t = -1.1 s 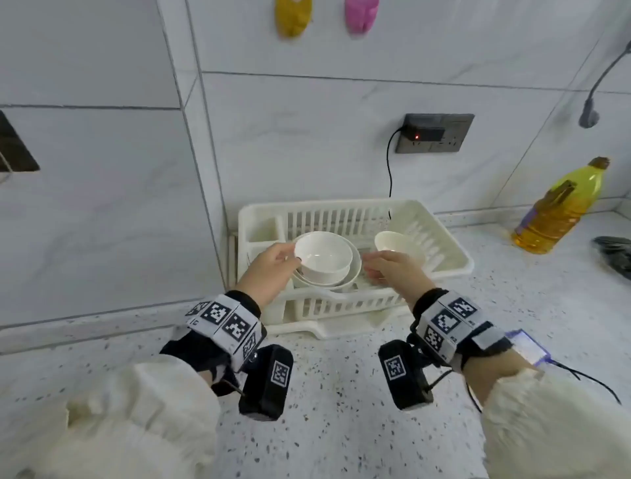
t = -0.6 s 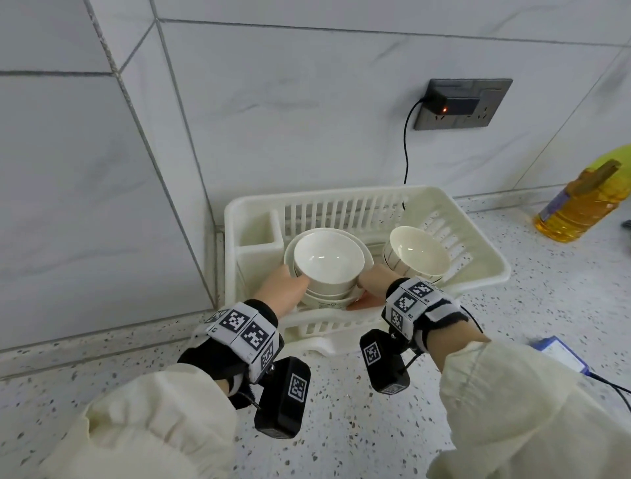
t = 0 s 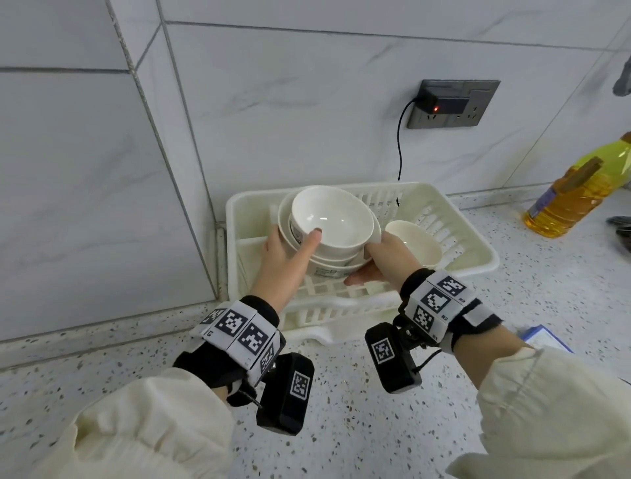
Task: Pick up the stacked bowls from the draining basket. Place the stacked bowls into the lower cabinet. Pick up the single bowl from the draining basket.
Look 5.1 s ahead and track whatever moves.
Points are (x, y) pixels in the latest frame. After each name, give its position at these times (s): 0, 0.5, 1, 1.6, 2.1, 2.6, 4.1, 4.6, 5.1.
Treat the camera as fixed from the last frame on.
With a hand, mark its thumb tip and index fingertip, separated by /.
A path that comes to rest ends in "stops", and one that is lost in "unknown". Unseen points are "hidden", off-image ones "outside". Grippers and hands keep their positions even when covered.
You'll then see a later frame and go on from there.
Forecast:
stack of white bowls: (330, 227) (460, 415) outside outside outside outside hidden hidden hidden
cream striped bowls: (416, 243) (416, 243) (416, 243) (416, 243) (416, 243) (416, 243) (416, 243) (405, 251) (397, 251)
left hand: (327, 227)/(289, 214) (452, 431)/(383, 361) outside outside outside outside (384, 310)/(392, 293) (337, 270)/(337, 267) (335, 272)/(336, 268)
right hand: (364, 252)/(352, 243) (511, 444)/(468, 406) outside outside outside outside (472, 287)/(453, 276) (422, 259)/(427, 260) (420, 266)/(408, 268)

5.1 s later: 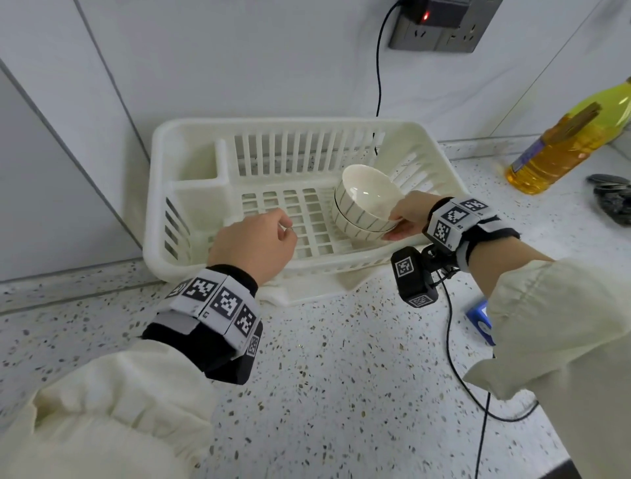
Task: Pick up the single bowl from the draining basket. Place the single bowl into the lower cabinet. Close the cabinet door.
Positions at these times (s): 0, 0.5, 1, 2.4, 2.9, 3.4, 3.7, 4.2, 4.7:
cream striped bowls: (367, 203) (382, 180) outside (345, 475) (343, 437) (339, 424) stops
left hand: (289, 226)/(292, 222) (322, 209)/(322, 199) outside outside/(314, 463) unknown
right hand: (391, 222)/(379, 223) (418, 217)/(409, 203) outside/(514, 454) outside/(358, 462) (349, 432)/(344, 432) (343, 453)/(341, 424) outside outside outside

